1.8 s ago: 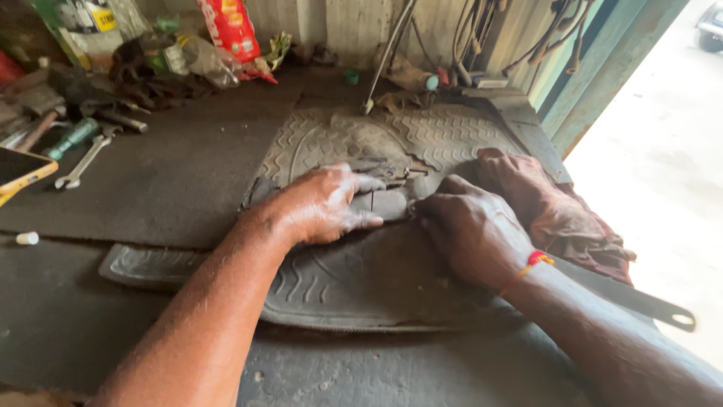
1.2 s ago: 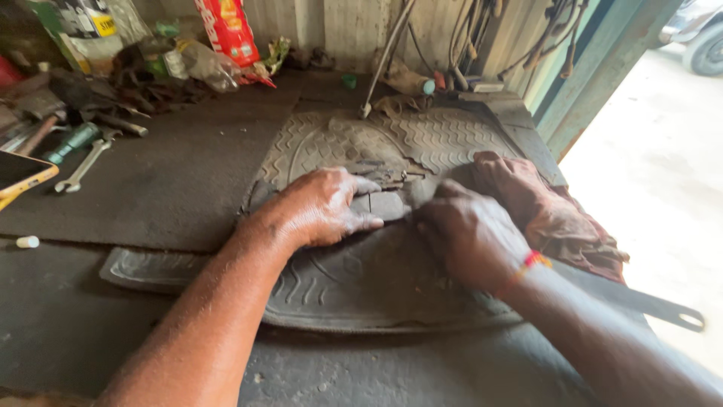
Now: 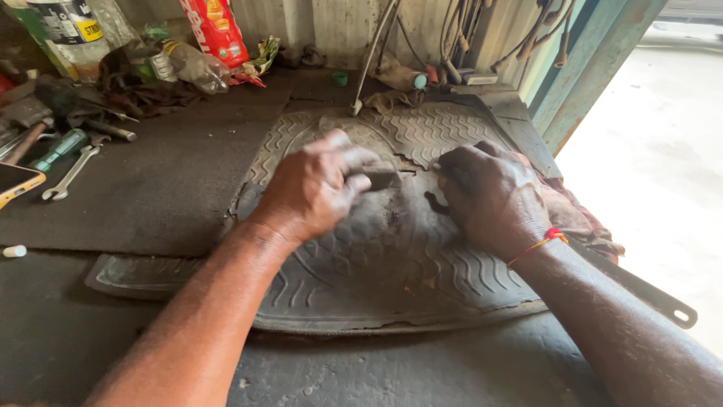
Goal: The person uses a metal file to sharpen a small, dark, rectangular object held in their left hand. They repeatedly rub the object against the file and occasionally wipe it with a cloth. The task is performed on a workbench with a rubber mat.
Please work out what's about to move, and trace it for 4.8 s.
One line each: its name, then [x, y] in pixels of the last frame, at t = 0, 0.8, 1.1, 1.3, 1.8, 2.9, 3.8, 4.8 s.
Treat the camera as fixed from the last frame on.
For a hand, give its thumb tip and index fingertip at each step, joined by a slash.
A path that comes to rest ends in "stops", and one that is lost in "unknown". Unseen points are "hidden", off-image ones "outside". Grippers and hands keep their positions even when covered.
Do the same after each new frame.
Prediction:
small dark brake pad with a center groove: [371, 180] [331, 147] [330, 152] [326, 155] [331, 153] [330, 153] [321, 144] [302, 134]
long flat metal hacksaw blade: [587, 258] [433, 312] stops
reddish cloth rag: [567, 215] [535, 193] [538, 143] [439, 168] [507, 214] [536, 239] [473, 198] [443, 208]
thin dark metal shim plate: [441, 205] [441, 205] [441, 205] [441, 205] [441, 205] [441, 205] [423, 182] [452, 171]
left hand: [368, 182]/[372, 162] [317, 136]/[323, 146] [317, 139]/[322, 145] [318, 142]/[326, 148] [317, 140]/[324, 148] [316, 141]/[322, 150] [304, 134]/[312, 145] [284, 134]/[286, 131]
right hand: [443, 180]/[443, 164] [483, 187]/[481, 150] [481, 192]/[476, 132] [394, 217]/[381, 184] [476, 194]/[479, 193] [500, 217]/[511, 189] [443, 189]/[445, 180] [413, 246]/[382, 222]

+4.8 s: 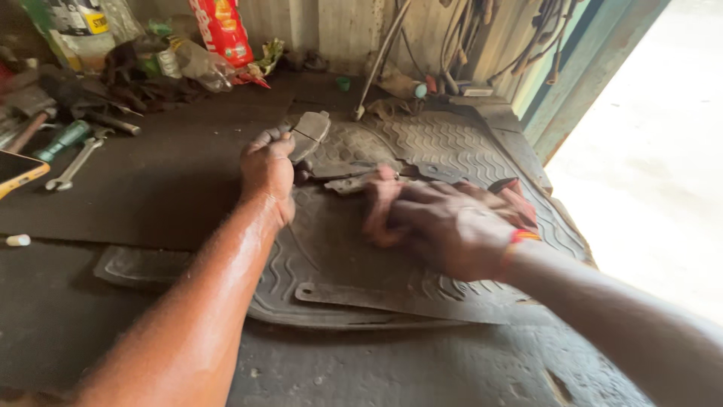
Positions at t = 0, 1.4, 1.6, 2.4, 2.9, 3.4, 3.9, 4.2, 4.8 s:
small dark brake pad with a center groove: [306, 136] [405, 224] [407, 227] [401, 228] [396, 229] [395, 226] [397, 226] [393, 224] [407, 225]
long flat metal hacksaw blade: [435, 306] [435, 306] [435, 306] [493, 264] [529, 239] [546, 265] [542, 261] [554, 255] [559, 268]
reddish cloth rag: [446, 209] [429, 118] stops
left hand: [289, 135]/[291, 133] [408, 221]/[408, 209] [408, 220]/[410, 212] [392, 191]/[399, 203] [399, 211]/[384, 206] [398, 209]/[394, 206] [398, 210]/[394, 206] [397, 209]/[396, 207] [396, 191]/[395, 202]
right hand: [413, 246]/[384, 223] [436, 293]/[427, 257] [446, 226]/[434, 194] [409, 336]/[404, 310] [464, 244]/[457, 210] [460, 261]/[452, 229] [442, 256]/[434, 230] [453, 239]/[441, 216] [439, 256]/[434, 222]

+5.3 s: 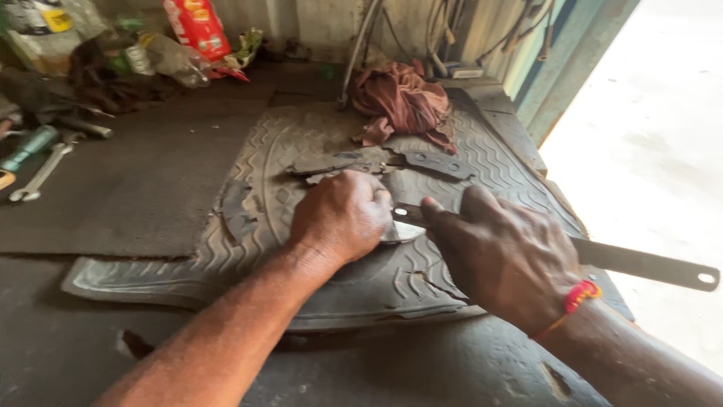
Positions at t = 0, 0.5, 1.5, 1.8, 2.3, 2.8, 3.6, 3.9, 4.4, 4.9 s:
small dark brake pad with a center groove: [399, 228] [393, 224] [389, 224] [392, 228] [388, 223] [395, 195] [389, 205] [378, 206] [368, 209] [350, 212]
long flat metal hacksaw blade: [559, 246] [571, 267] [563, 260] [555, 252] [580, 263] [556, 235] [570, 252] [575, 255] [567, 260] [527, 201]
left hand: [382, 190]/[378, 202] [380, 191]/[381, 200] [379, 191]/[375, 203] [380, 193]/[375, 206] [377, 190]/[372, 199] [386, 200]/[387, 182] [383, 222]/[378, 202] [378, 184]/[377, 164] [359, 170]/[370, 170] [352, 169]/[366, 166]
right hand: [434, 234]/[424, 210] [439, 247]/[417, 222] [428, 240]/[416, 220] [427, 232]/[415, 208] [433, 268]/[415, 247] [470, 205]/[475, 187] [489, 203]/[479, 192] [475, 213]/[471, 206] [460, 238]/[441, 214] [415, 174]/[410, 167]

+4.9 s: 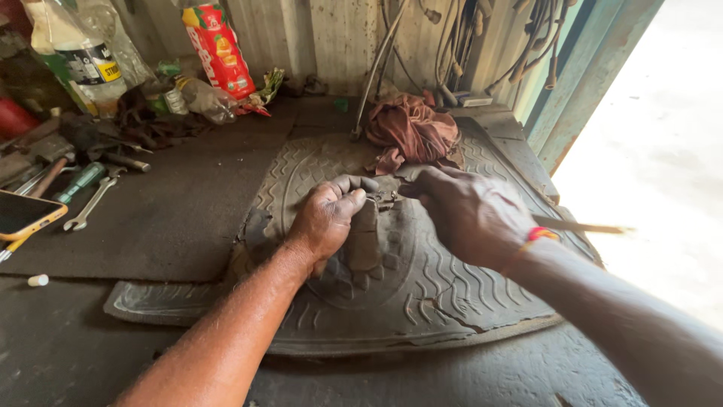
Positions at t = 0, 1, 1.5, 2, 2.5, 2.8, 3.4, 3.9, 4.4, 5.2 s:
long flat metal hacksaw blade: [529, 219] [492, 232] [496, 237] [506, 238] [512, 248] [505, 251] [523, 246] [518, 245] [525, 240] [529, 241]
left hand: [363, 195]/[376, 192] [359, 188]/[362, 182] [357, 188]/[360, 185] [360, 190]/[360, 191] [359, 186]/[356, 184] [359, 183]/[345, 179] [363, 220]/[343, 191] [354, 262]/[351, 202] [365, 258]/[348, 208] [370, 251]/[348, 212]
right hand: [421, 198]/[416, 191] [385, 214]/[377, 193] [385, 218]/[376, 202] [384, 233]/[375, 220] [383, 245]/[383, 239] [387, 251]/[375, 234] [403, 239]/[392, 218] [408, 235]/[397, 209] [408, 236]/[399, 226] [412, 244]/[400, 237]

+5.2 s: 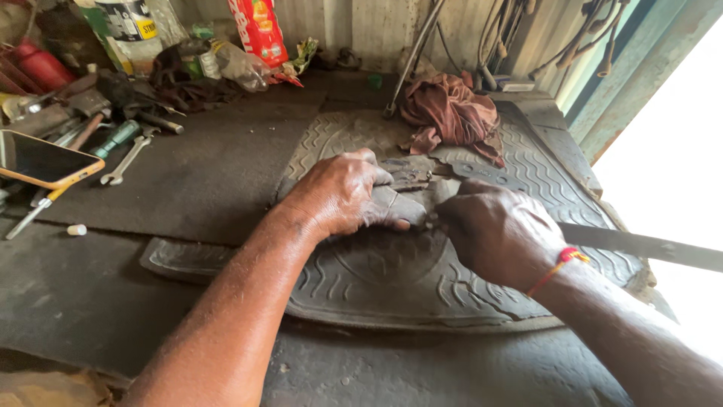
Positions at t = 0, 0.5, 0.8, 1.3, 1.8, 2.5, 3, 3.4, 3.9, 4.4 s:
long flat metal hacksaw blade: [581, 235] [580, 238] [573, 238] [580, 232] [569, 239] [569, 240] [571, 236] [565, 237] [578, 240] [585, 243]
right hand: [452, 227]/[438, 219] [447, 232]/[432, 220] [446, 229]/[432, 221] [448, 241]/[439, 227] [452, 235]/[431, 225] [443, 235]/[433, 226] [451, 234]/[435, 224] [441, 231]/[435, 224] [442, 234]/[434, 226] [442, 238]/[429, 228]

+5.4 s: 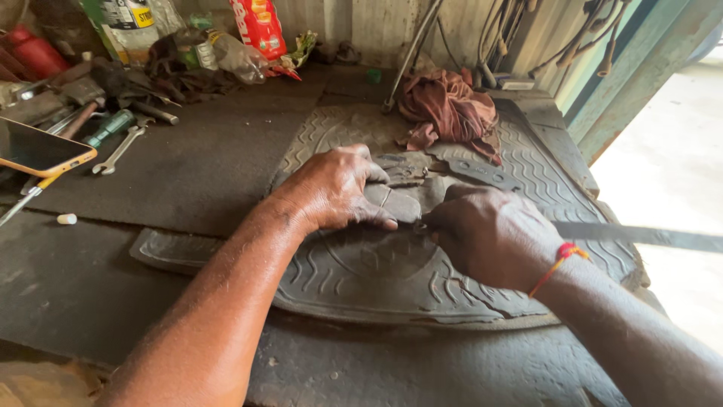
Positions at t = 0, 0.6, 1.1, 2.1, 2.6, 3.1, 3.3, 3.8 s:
small dark brake pad with a center groove: [390, 202] [392, 206] [404, 213] [418, 202] [419, 205] [418, 202] [417, 202] [412, 203]
long flat metal hacksaw blade: [574, 231] [567, 226] [607, 216] [594, 235] [593, 245] stops
left hand: [391, 231]/[383, 180] [383, 235]/[385, 184] [403, 238]/[386, 190] [418, 242]/[395, 204] [423, 249]/[395, 207] [423, 247]/[399, 208] [424, 240]/[404, 206] [395, 247]/[402, 211]
right hand: [433, 239]/[426, 225] [435, 244]/[424, 231] [471, 215]/[466, 200] [465, 205]/[457, 191] [463, 214]/[454, 202] [448, 217]/[444, 209] [449, 232]/[440, 220] [462, 224]/[456, 214]

